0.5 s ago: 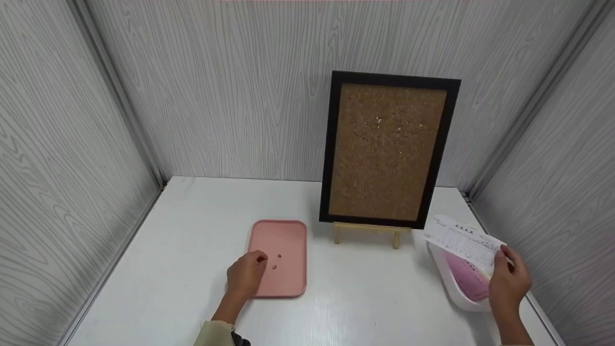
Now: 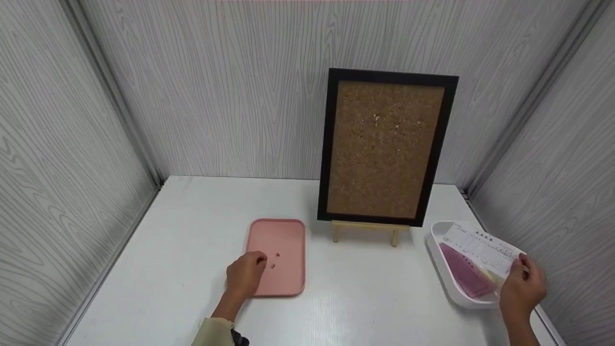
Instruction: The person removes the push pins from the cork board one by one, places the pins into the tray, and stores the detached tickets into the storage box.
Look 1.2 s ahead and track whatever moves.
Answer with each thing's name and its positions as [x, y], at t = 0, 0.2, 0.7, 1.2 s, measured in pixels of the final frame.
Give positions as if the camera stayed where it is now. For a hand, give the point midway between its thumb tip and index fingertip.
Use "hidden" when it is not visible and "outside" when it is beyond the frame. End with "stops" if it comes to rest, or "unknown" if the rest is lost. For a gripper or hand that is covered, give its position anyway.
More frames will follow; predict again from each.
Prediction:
white printed paper ticket: [481, 250] [482, 251] [477, 251] [470, 259]
right hand: [514, 252] [514, 253] [505, 252] [496, 253]

